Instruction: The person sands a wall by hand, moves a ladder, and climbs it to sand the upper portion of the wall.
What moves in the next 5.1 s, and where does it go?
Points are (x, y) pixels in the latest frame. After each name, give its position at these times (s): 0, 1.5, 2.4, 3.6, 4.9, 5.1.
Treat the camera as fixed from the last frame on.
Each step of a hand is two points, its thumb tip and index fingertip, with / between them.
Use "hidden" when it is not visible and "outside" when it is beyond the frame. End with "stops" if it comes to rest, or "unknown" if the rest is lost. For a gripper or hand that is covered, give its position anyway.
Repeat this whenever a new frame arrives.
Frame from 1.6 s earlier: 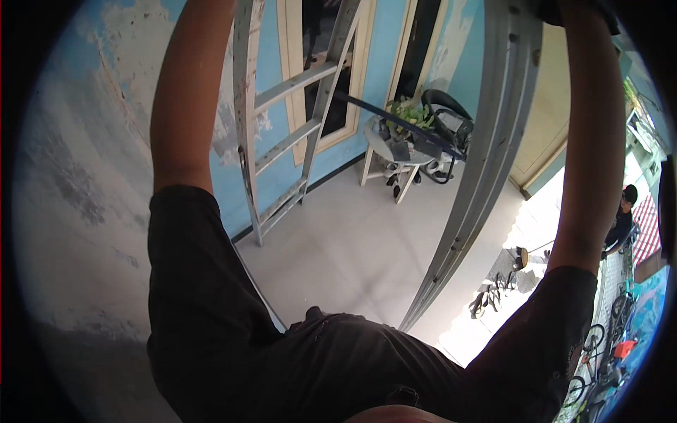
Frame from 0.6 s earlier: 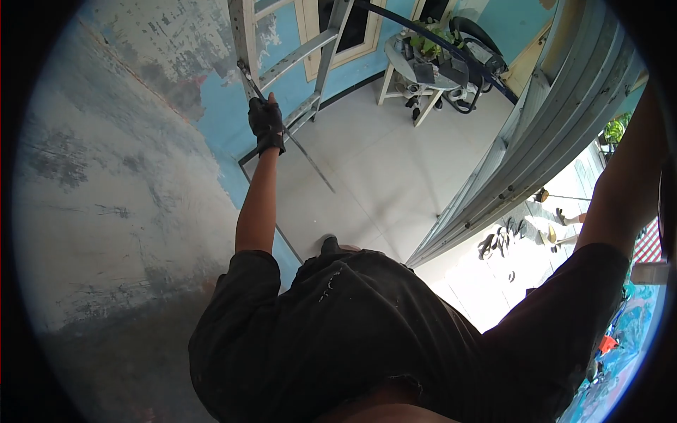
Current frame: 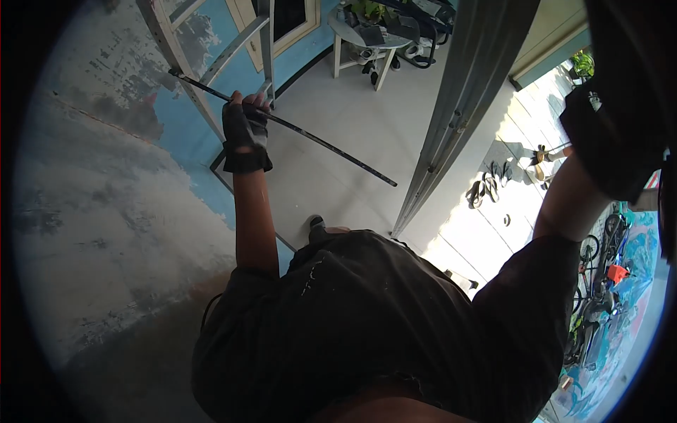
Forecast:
aluminium folding stepladder: (460, 95) (441, 115) (441, 114) (439, 109) outside outside
left hand: (235, 94)/(240, 94) (325, 112)/(329, 107) (314, 106)/(338, 113) (318, 100)/(334, 126) unknown

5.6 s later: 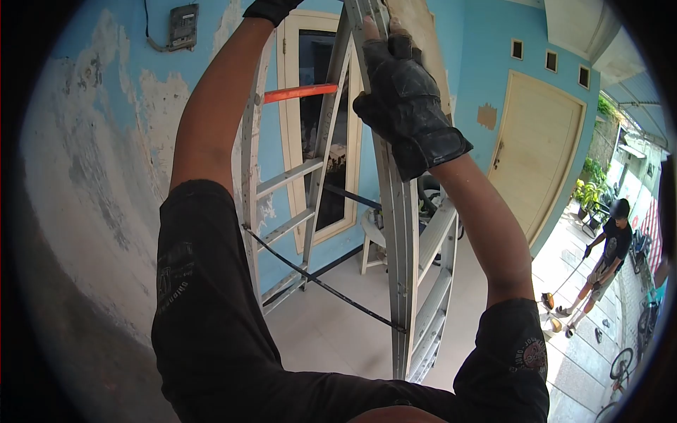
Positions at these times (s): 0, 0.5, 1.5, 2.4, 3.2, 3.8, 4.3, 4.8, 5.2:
aluminium folding stepladder: (394, 201) (394, 206) (428, 253) (478, 277) (328, 240) (321, 254) (271, 287) (382, 356) (410, 345)
left hand: outside (322, 12)/outside (410, 330)/(378, 332) (375, 295)/(353, 302) (371, 326)/(369, 330) (381, 328)/(376, 327) (378, 345)/(367, 358) (407, 341)/(399, 352) (414, 339)/(405, 353)
right hand: (364, 93)/(365, 33) (406, 86)/(431, 32) (451, 244)/(438, 257) (449, 233)/(437, 248) (438, 231)/(430, 240) (392, 171)/(382, 176) (336, 168)/(327, 177) (301, 195)/(297, 203) (318, 189)/(315, 191)

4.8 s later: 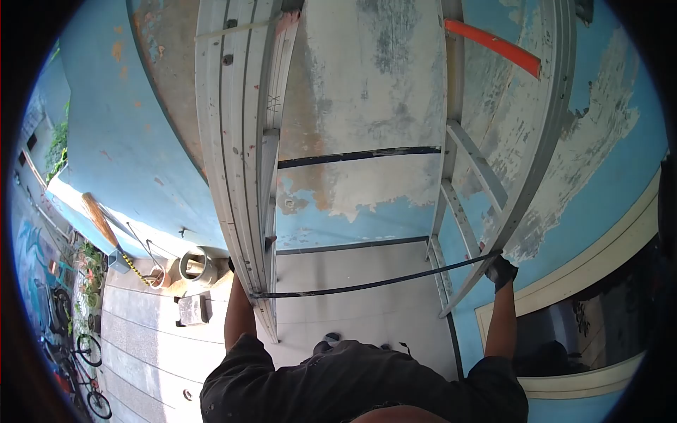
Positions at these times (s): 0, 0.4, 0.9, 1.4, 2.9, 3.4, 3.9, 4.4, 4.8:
aluminium folding stepladder: (249, 180) (237, 188) (239, 183) (234, 180) (267, 247) stops
left hand: (257, 234)/(260, 234) (252, 235)/(255, 235) (244, 235)/(249, 236) (242, 278)/(248, 283) (359, 376)/(368, 358) (368, 405)/(374, 397) outside outside outside
right hand: (488, 247)/(481, 247) (466, 241)/(470, 242) (460, 239)/(466, 240) (494, 283)/(486, 268) (357, 380)/(368, 366) (377, 416)/(385, 399) outside outside outside

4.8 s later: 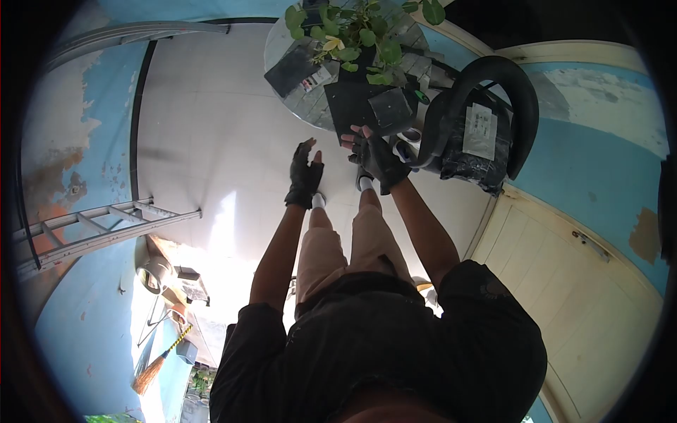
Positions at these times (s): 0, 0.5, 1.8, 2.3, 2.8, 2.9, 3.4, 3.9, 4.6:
dark folded sandpaper sheet: (291, 70) (291, 70) (291, 73) (283, 76) (266, 95) (267, 105) (192, 254) (140, 343) (99, 343)
left hand: (320, 152)/(315, 141) (263, 95)/(262, 98) (269, 91)/(270, 91) (271, 95)/(270, 100) (258, 110)/(260, 111) (262, 124)/(265, 121) (206, 261)/(208, 249) (139, 333)/(125, 320) (106, 332)/(104, 331)
right hand: (367, 123)/(350, 127) (368, 120)/(339, 129) (364, 136)/(335, 146) (359, 133)/(331, 143) (359, 134)/(336, 136) (356, 128)/(341, 125) (229, 219)/(217, 205) (139, 312)/(135, 304) unknown

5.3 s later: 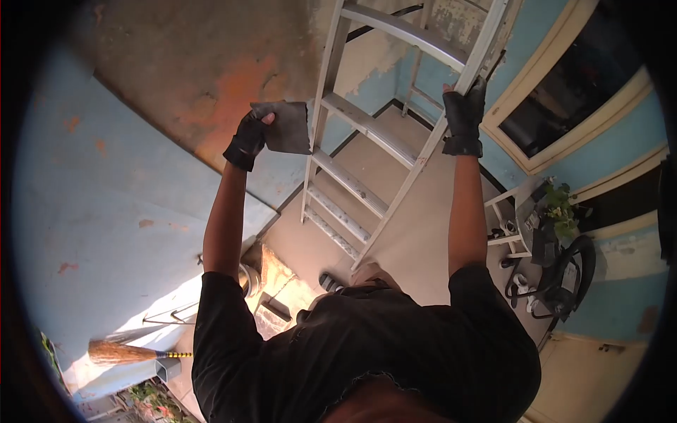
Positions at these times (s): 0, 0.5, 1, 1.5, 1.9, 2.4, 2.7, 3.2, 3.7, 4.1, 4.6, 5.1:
dark folded sandpaper sheet: (285, 127) (335, 66) (334, 63) (328, 70) (308, 61) outside outside outside outside outside outside outside
left hand: (273, 115)/(282, 110) (329, 52)/(337, 51) (330, 47)/(338, 47) (326, 56)/(330, 52) (300, 49)/(307, 39) outside outside outside outside outside outside outside
right hand: (443, 87)/(463, 78) (450, 91)/(467, 76) (454, 94)/(463, 87) (453, 90)/(468, 76) (450, 92)/(466, 78) (451, 98)/(465, 86) (454, 111)/(468, 104) (445, 85)/(466, 86) (514, 1)/(513, 7) outside/(511, 4) outside unknown

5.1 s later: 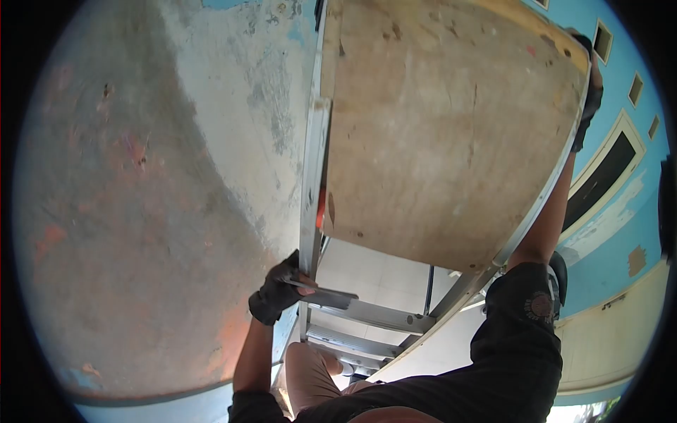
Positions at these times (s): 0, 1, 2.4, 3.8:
dark folded sandpaper sheet: (323, 295) (325, 285) (336, 243) (345, 227)
left hand: (313, 294)/(314, 283) (314, 289)/(315, 262) (330, 244)/(323, 230) (327, 228)/(329, 201)
right hand: (592, 61)/(565, 34) (598, 68)/(567, 53) outside outside/(487, 9)

